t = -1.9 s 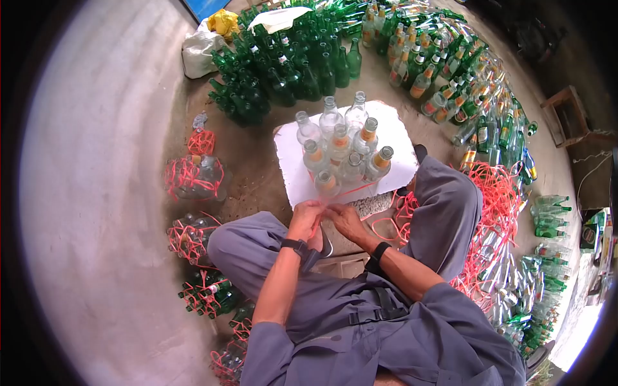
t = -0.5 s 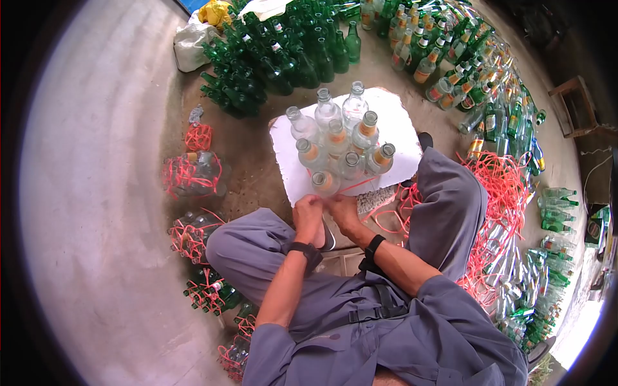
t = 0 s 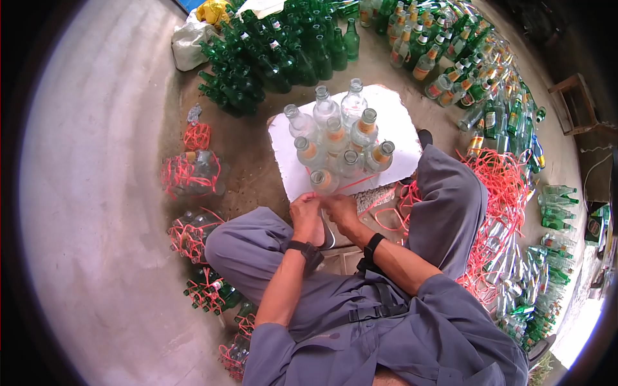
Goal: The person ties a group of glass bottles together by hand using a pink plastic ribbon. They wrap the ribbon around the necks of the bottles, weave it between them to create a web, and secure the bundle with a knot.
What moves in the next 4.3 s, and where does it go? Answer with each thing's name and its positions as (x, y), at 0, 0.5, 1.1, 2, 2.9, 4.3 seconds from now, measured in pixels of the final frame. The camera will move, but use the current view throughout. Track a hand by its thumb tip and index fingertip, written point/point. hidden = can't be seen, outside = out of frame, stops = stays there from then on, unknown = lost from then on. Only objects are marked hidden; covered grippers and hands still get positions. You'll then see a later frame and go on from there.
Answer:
right hand: (323, 196)/(323, 203) (324, 197)/(323, 202) (320, 198)/(322, 200) (324, 201)/(324, 200) (324, 198)/(324, 201) (330, 201)/(335, 211)

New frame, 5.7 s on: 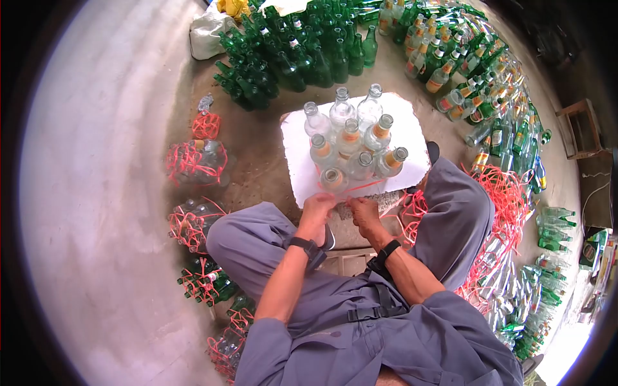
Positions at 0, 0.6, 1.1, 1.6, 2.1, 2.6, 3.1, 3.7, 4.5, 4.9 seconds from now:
left hand: (334, 200)/(334, 198) (325, 198)/(327, 198) (332, 201)/(336, 206) (322, 197)/(324, 191) (333, 198)/(336, 203) (334, 197)/(340, 203) (331, 195)/(337, 198) (326, 197)/(332, 203) (313, 194)/(320, 198) (313, 199)/(323, 206)
right hand: (347, 196)/(347, 204) (347, 197)/(347, 204) (347, 198)/(348, 204) (346, 202)/(346, 207) (345, 202)/(345, 209) (340, 203)/(340, 215) (346, 212)/(344, 222) (352, 213)/(358, 218) (378, 200)/(381, 197) (343, 202)/(351, 204)

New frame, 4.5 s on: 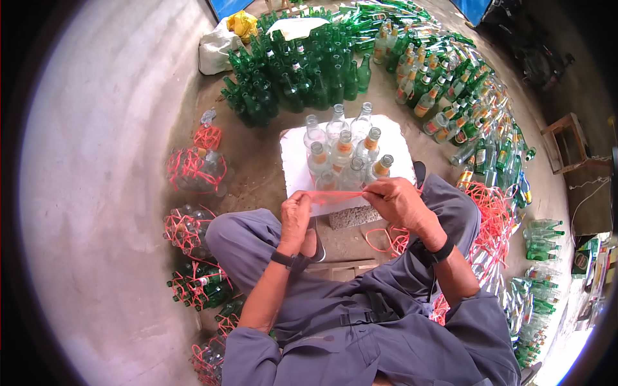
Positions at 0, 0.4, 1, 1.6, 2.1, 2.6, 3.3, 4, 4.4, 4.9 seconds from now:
pink plastic ribbon: (334, 196) (326, 198) (329, 189) (329, 190) (335, 196) (353, 192) (364, 187) (364, 183) (373, 186) (424, 205)
left hand: (309, 195)/(316, 200) (310, 196)/(318, 203) (313, 197)/(316, 179) (330, 186)/(326, 170) (338, 177)/(330, 171) (337, 179)/(334, 171) (338, 183)/(327, 171) (400, 225)/(404, 210) (411, 220)/(414, 226) (426, 187)/(431, 188)
right hand: (368, 196)/(370, 194) (336, 202)/(343, 205) (341, 195)/(342, 202) (332, 200)/(334, 207) (331, 200)/(332, 208) (365, 197)/(363, 201) (389, 190)/(393, 195) (392, 183)/(383, 184) (406, 185)/(396, 185) (436, 209)/(418, 211)

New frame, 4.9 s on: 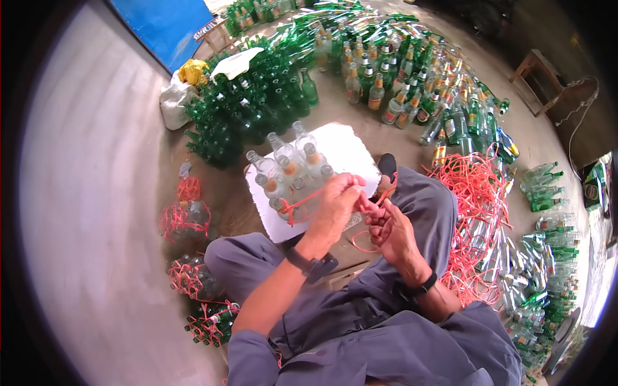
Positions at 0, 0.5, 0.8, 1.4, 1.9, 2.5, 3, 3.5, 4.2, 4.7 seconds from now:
pink plastic ribbon: (368, 205) (374, 184) (376, 165) (387, 152) (403, 154) (374, 177) (346, 195) (311, 154) (292, 123) (283, 167)
left hand: (358, 187)/(366, 186) (358, 177)/(366, 177) (360, 181)/(367, 182) (381, 153)/(380, 167) (377, 158)/(380, 168) (372, 158)/(389, 170) (356, 121)/(364, 122) (258, 86)/(263, 81) (208, 107)/(219, 99) (136, 195)/(146, 185)
right hand: (387, 202)/(369, 210) (395, 167)/(379, 164) (411, 144)/(397, 145) (381, 165)/(359, 179) (440, 143)/(431, 136) (378, 198)/(362, 199) (349, 238)/(341, 231) (359, 217)/(358, 222) (366, 194)/(375, 176) (389, 178)/(383, 163)

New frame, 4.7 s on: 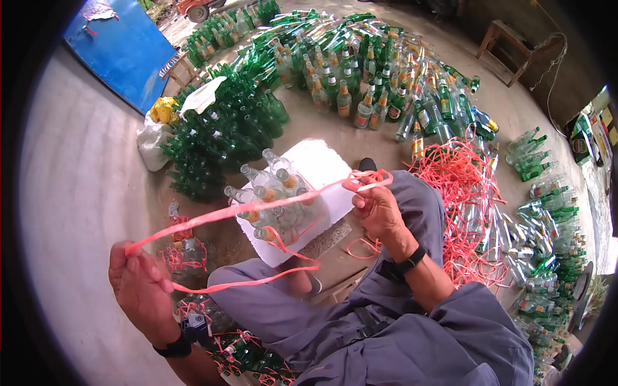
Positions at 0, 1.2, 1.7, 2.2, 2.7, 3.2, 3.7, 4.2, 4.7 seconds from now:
pink plastic ribbon: (251, 207) (309, 247) (317, 246) (344, 252) (355, 248) (339, 263) (330, 264) (336, 236) (320, 223)
left hand: (125, 258)/(132, 247) (315, 275)/(309, 258) (262, 264)/(282, 261) (250, 262)/(278, 259) (250, 256)/(284, 259) (261, 255)/(296, 259) (276, 263)/(304, 266) (198, 272)/(202, 272) (164, 284)/(168, 281)
right hand: (363, 190)/(355, 175) (317, 247)/(314, 255) (391, 202)/(382, 202) (495, 179)/(478, 162) (495, 192)/(492, 193) (443, 223)/(439, 210) (320, 288)/(319, 292) (513, 164)/(506, 156) (500, 219)/(499, 219)

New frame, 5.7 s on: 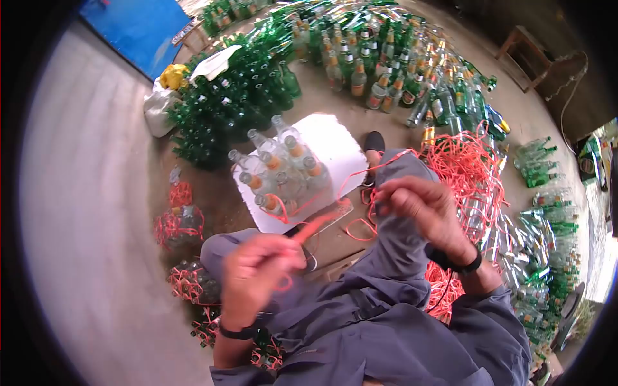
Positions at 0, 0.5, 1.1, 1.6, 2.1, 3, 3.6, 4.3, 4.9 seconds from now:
pink plastic ribbon: (314, 228) (307, 283) (314, 271) (279, 217) (284, 216) (281, 217) (287, 216) (289, 194) (276, 235)
left hand: (290, 259)/(292, 246) (351, 339)/(360, 329) (329, 358)/(345, 349) (284, 240)/(277, 229) (279, 220)/(280, 217) (272, 216)/(268, 211) (270, 205)/(259, 197) (269, 204)/(267, 195) (269, 204)/(269, 195)
right hand: (394, 199)/(383, 187) (305, 246)/(309, 241) (290, 239)/(295, 239) (287, 227)/(294, 237) (292, 229)/(297, 234) (286, 219)/(293, 231) (303, 220)/(317, 237) (308, 179)/(311, 195) (258, 271)/(265, 268)

